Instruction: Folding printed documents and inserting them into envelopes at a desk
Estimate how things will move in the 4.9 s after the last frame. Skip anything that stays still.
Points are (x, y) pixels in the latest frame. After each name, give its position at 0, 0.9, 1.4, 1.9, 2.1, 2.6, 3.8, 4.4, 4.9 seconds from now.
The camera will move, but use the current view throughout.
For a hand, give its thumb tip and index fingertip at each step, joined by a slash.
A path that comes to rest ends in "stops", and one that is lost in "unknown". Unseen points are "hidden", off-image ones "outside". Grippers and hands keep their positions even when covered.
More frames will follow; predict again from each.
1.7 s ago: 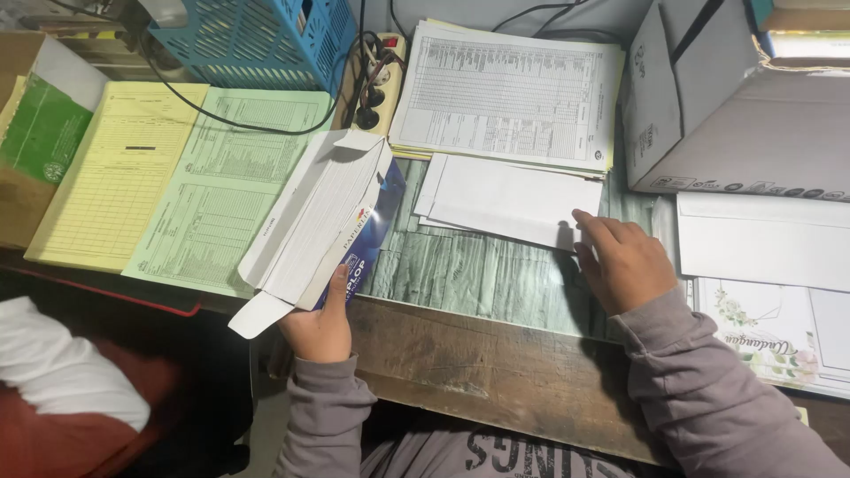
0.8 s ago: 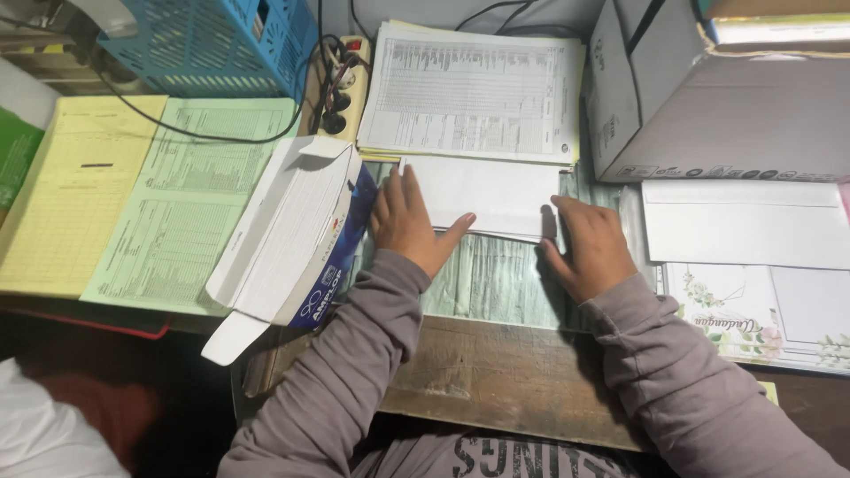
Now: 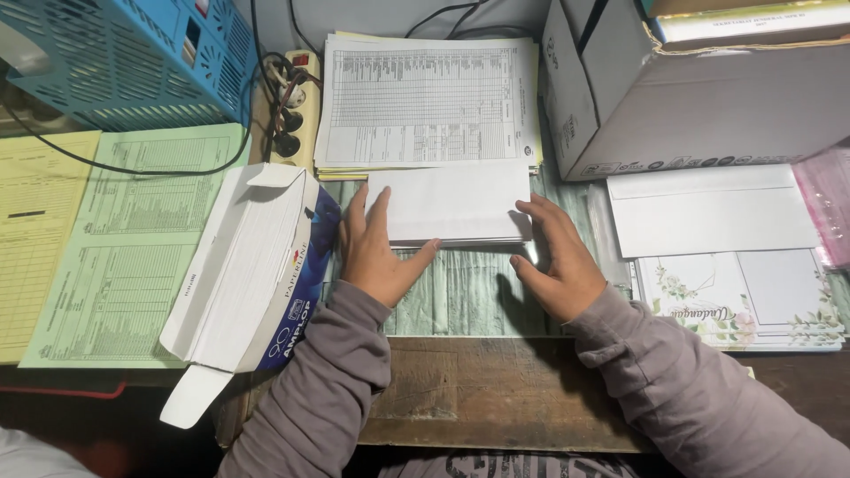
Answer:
white printed table sheet: (424, 102) (424, 102) (424, 102) (424, 102) (424, 102) (424, 102) (423, 106) (473, 200) (516, 327)
left hand: (437, 246)/(386, 190) (428, 259)/(426, 244) (432, 260)/(432, 238) (436, 272)/(434, 265) (436, 256)/(437, 249) (395, 222)/(379, 184) (426, 245)/(426, 222) (387, 270)/(388, 265) (275, 338)/(230, 350)
right hand: (514, 257)/(518, 201) (513, 269)/(504, 231) (511, 260)/(515, 221) (525, 259)/(509, 210) (518, 264)/(502, 229) (517, 268)/(496, 218) (515, 155)/(496, 149) (568, 273)/(562, 248) (715, 318)/(747, 260)

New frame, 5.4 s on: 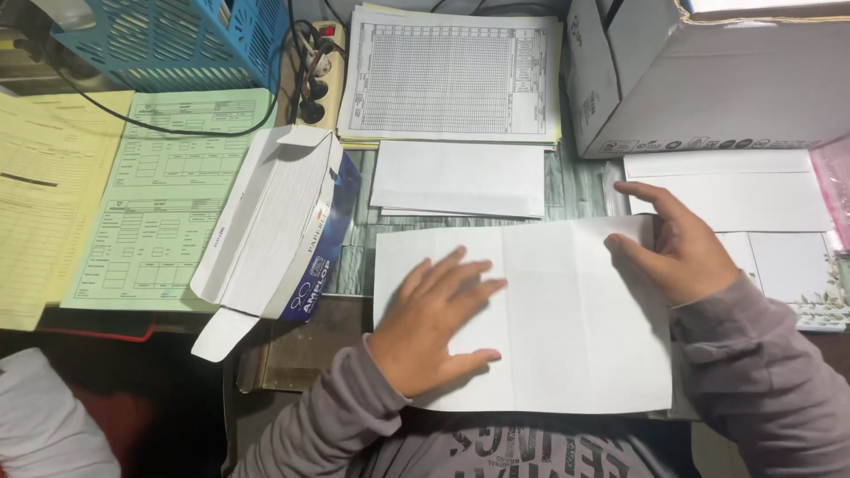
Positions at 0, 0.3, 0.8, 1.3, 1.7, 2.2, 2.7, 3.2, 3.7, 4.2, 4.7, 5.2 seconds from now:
white printed table sheet: (523, 316) (513, 330) (503, 318) (481, 311) (496, 304) (477, 310) (471, 305) stops
left hand: (499, 356)/(503, 284) (490, 371)/(511, 312) (486, 364)/(523, 316) (522, 361)/(528, 293) (509, 364)/(522, 299) (488, 334)/(498, 285) (468, 326)/(476, 275) (510, 348)/(492, 270) (519, 375)/(500, 285) stops
right hand: (614, 239)/(619, 187) (603, 295)/(634, 198) (614, 302)/(641, 277) (600, 323)/(599, 244) (601, 314)/(623, 272) (554, 319)/(528, 288) (518, 337)/(503, 280) (512, 363)/(502, 272) (531, 334)/(524, 254) (561, 409)/(531, 324) (552, 387)/(538, 294) (559, 370)/(549, 346)

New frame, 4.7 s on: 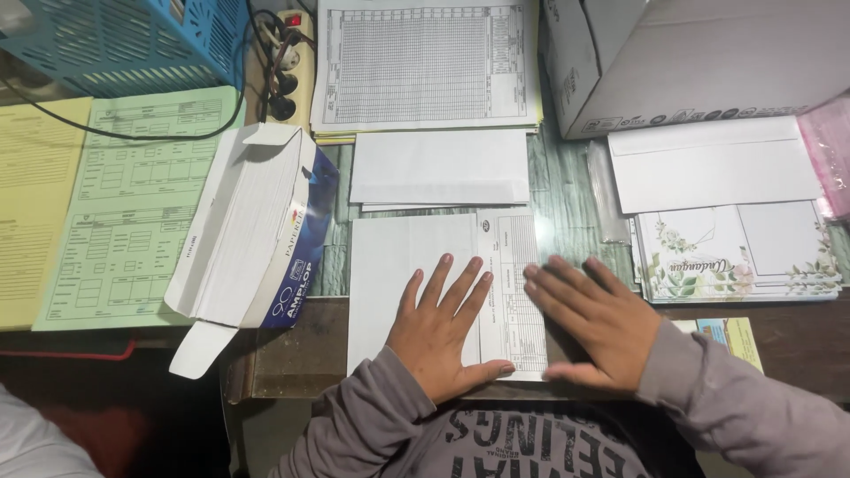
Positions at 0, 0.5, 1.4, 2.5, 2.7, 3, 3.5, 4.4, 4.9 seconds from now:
white printed table sheet: (448, 297) (448, 294) (450, 296) (506, 301) (501, 304) (485, 305) (477, 300) stops
left hand: (511, 367)/(490, 273) (512, 366)/(492, 273) (514, 368)/(493, 270) (500, 361)/(502, 307) (500, 359)/(503, 306) (499, 362)/(485, 317) (469, 314)/(471, 267) (501, 393)/(478, 268) (502, 383)/(482, 266)
right hand: (545, 376)/(525, 282) (551, 357)/(540, 333) (525, 295)/(543, 215) (583, 288)/(569, 306) (556, 305)/(529, 293) (540, 310)/(505, 297) (511, 339)/(489, 278) (505, 291)/(510, 211) (504, 295)/(495, 252)

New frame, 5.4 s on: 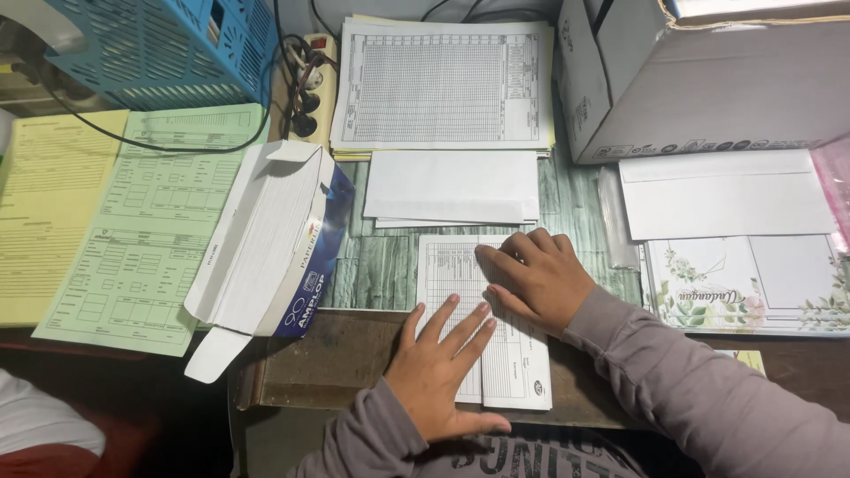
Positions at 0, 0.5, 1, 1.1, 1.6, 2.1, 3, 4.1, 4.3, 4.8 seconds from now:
white printed table sheet: (483, 320) (483, 319) (481, 340) (481, 330) (491, 320) (490, 309) (498, 319) (511, 318) stops
left hand: (505, 430)/(492, 319) (509, 438)/(498, 418) (494, 412)/(503, 388) (480, 400)/(499, 379) (502, 414)/(513, 374) (374, 316)/(408, 287) (465, 321)/(475, 285) (504, 343)/(518, 275) (497, 337)/(497, 252) (500, 340)/(495, 252)
right hand: (490, 289)/(482, 250) (494, 287)/(484, 248) (542, 267)/(547, 257) (539, 280)/(542, 279) (524, 316)/(508, 268) (521, 329)/(512, 329) (515, 341)/(504, 293) (521, 286)/(513, 255) (519, 291)/(512, 258) (506, 328)/(493, 303)

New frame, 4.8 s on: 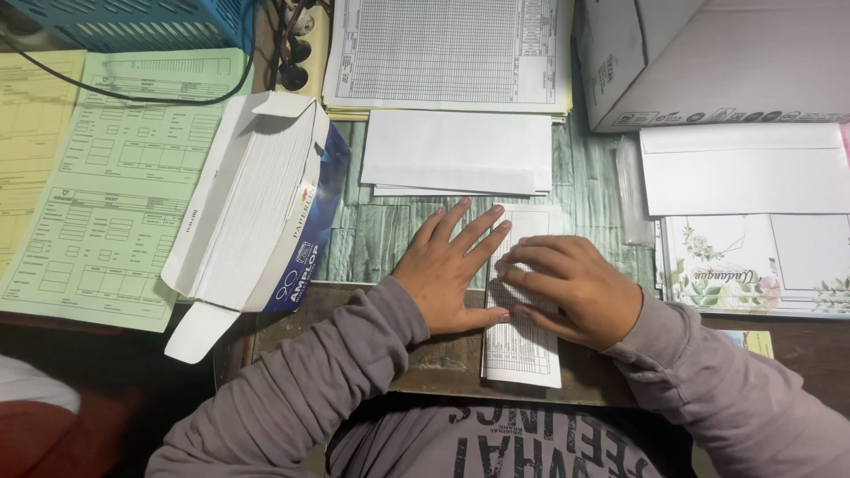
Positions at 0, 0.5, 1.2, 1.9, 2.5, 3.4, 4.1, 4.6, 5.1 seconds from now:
white printed table sheet: (522, 296) (521, 295) (526, 299) (519, 298) (521, 292) (527, 289) (525, 288) (527, 338) (527, 338)
white envelope: (746, 169) (746, 169) (746, 169) (746, 169) (746, 169) (746, 169) (745, 182) (546, 216) (489, 176)
left hand: (508, 319)/(508, 224) (509, 350)/(501, 221) (478, 468)/(505, 348) (533, 379)/(521, 270) (518, 284)/(520, 260) (535, 307)/(533, 258) (532, 282)/(532, 259) (534, 280)/(524, 238) (479, 226)/(461, 270)
right hand: (515, 306)/(502, 279) (509, 359)/(493, 270) (521, 320)/(525, 229) (536, 291)/(528, 227) (532, 287)/(525, 226) (637, 214)/(646, 185) (700, 202)/(706, 160) (534, 309)/(519, 266) (580, 247)/(581, 211)

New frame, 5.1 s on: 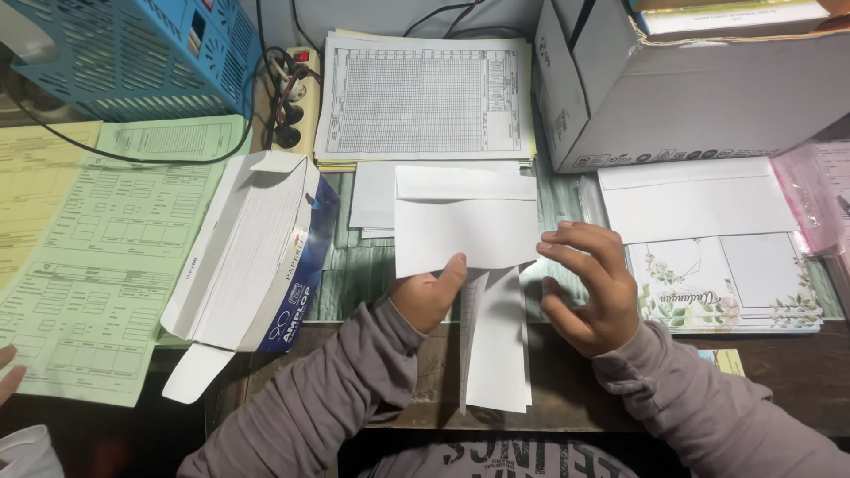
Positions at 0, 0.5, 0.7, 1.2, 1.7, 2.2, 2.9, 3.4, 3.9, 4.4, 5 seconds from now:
white printed table sheet: (494, 332) (488, 321) (496, 320) (488, 356) (488, 356) (475, 330) (492, 328) (493, 360) stops
white envelope: (466, 219) (469, 214) (453, 211) (451, 238) (486, 253) (549, 292) (547, 287) (470, 260) (472, 263) (485, 252) (469, 246)
left hand: (461, 265)/(447, 307) (456, 248)/(458, 270) (436, 226)/(434, 233) (432, 221)/(427, 215) (429, 241)/(463, 231) (431, 250)/(502, 232) (514, 356)/(508, 287) (455, 253)/(464, 216) (462, 259)/(452, 214) (497, 297)/(438, 188) (441, 266)/(423, 179)
right hand: (547, 278)/(542, 246) (492, 355)/(492, 344) (500, 342)/(494, 334) (511, 276)/(509, 248) (517, 272)/(520, 207) (564, 256)/(517, 233) (544, 254)/(539, 252) (499, 272)/(482, 244) (504, 283)/(493, 254) (496, 273)/(497, 262) (503, 268)/(500, 253)

